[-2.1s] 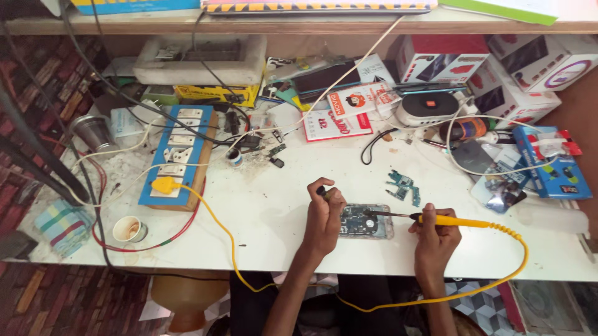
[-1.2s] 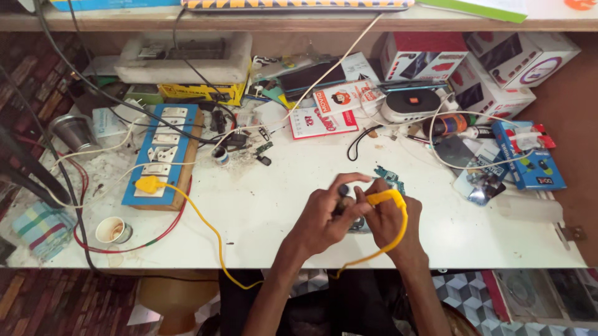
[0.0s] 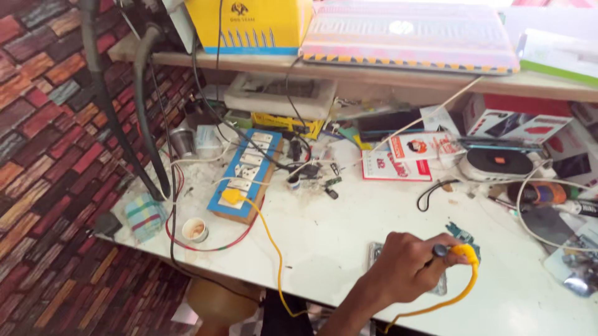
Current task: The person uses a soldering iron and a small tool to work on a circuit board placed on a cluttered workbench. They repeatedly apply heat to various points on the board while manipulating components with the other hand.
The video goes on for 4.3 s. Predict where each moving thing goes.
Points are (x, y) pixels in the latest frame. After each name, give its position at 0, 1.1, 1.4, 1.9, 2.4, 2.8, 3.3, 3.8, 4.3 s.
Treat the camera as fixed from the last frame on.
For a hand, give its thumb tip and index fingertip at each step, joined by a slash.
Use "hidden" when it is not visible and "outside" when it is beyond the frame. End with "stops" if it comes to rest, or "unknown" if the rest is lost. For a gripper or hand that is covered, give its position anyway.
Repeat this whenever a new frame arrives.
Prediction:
yellow soldering iron: (462, 251) (469, 267) (467, 267) (438, 225) (463, 258) (465, 274) (487, 275) (484, 276) (507, 274)
small black and green screwdriver: (438, 251) (445, 264) (442, 265) (420, 230) (438, 261) (453, 263) (392, 250) (381, 241) (355, 224)
left hand: (458, 256)/(463, 251) (465, 269)/(464, 264) (464, 275)/(463, 261) (441, 234)/(440, 230) (469, 270)/(460, 256) (479, 293)/(467, 261) (396, 285)/(384, 237) (390, 265)/(372, 230) (368, 219)/(361, 208)
right hand: (349, 296)/(339, 278) (327, 293)/(317, 276) (336, 298)/(324, 280) outside/(339, 335) (399, 309)/(436, 292) (439, 272)/(448, 265) (472, 261)/(473, 266) (470, 265)/(472, 267) (509, 266)/(500, 266)

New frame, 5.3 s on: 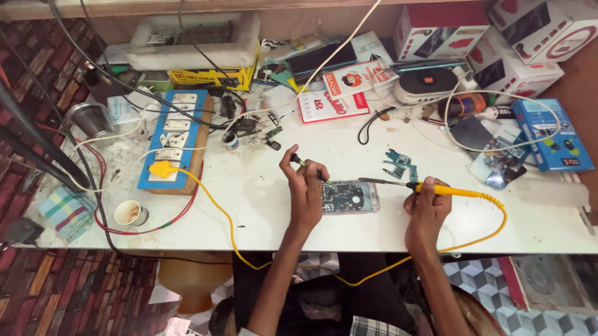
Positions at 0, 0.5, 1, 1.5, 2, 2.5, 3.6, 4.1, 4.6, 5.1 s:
small black and green screwdriver: (301, 162) (305, 167) (294, 168) (296, 168) (295, 170) (296, 174) (292, 176) (300, 174) (306, 171) (308, 170)
left hand: (313, 165)/(301, 145) (314, 168)/(305, 152) (304, 168)/(293, 152) (309, 169)/(292, 152) (308, 171)/(294, 154) (311, 174)/(297, 159) (304, 174)/(292, 160) (312, 174)/(303, 157) (317, 172)/(309, 156) (316, 171)/(313, 155)
right hand: (432, 180)/(427, 183) (422, 180)/(424, 186) (421, 180)/(422, 186) (415, 180)/(417, 184) stops

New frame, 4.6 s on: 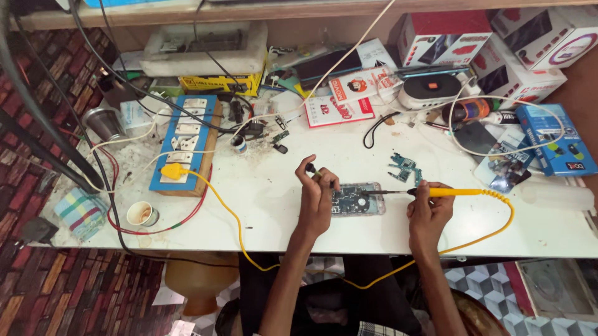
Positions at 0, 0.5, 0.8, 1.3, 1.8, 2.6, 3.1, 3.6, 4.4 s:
yellow soldering iron: (435, 192) (435, 193) (443, 194) (443, 197) (442, 202) (435, 200) (427, 197) (431, 198) (422, 196)
right hand: (424, 183)/(427, 187) (424, 183)/(427, 186) (435, 183)/(435, 187) (435, 186)/(435, 193) (433, 188)/(434, 196) (421, 188)/(419, 195) (414, 189)/(414, 194) (417, 190)/(417, 193) (407, 190)/(406, 192)

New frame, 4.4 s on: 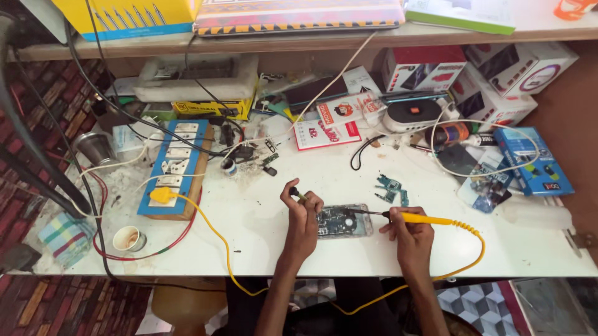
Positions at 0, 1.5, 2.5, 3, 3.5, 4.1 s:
yellow soldering iron: (409, 217) (419, 217) (425, 219) (421, 218) (427, 219) (420, 219)
right hand: (394, 211)/(394, 214) (407, 208)/(404, 214) (414, 208)/(412, 216) (409, 207)/(409, 214) (417, 209)/(416, 216) (410, 208)/(408, 216)

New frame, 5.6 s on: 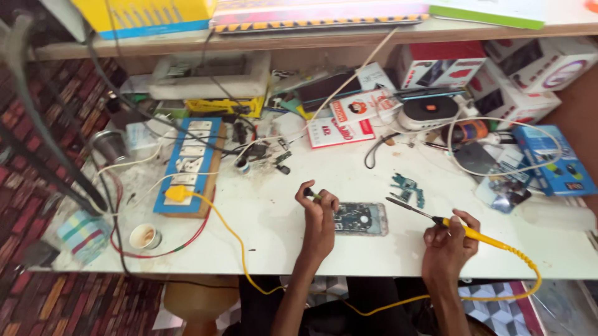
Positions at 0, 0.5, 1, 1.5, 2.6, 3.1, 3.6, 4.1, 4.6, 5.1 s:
yellow soldering iron: (456, 227) (453, 219) (443, 225) (439, 224) (440, 221) stops
small black and green screwdriver: (314, 196) (327, 196) (320, 193) (316, 195) stops
right hand: (457, 218)/(456, 215) (450, 218)/(445, 206) (437, 216)/(430, 219) (432, 214)/(428, 221) (432, 210)/(427, 217) (431, 211)/(424, 215) (433, 210)/(426, 213) (429, 208)/(424, 214) (434, 210)/(429, 216) (426, 211)/(423, 215)

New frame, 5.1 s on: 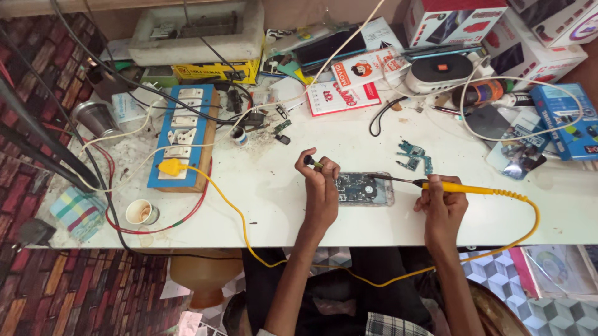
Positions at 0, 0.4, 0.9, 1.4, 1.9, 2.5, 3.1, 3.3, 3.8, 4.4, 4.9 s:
right hand: (434, 178)/(429, 182) (437, 177)/(430, 182) (437, 177)/(431, 183) (447, 180)/(439, 184) (441, 180)/(433, 184) (441, 181)/(434, 185) (438, 181)/(431, 185) stops

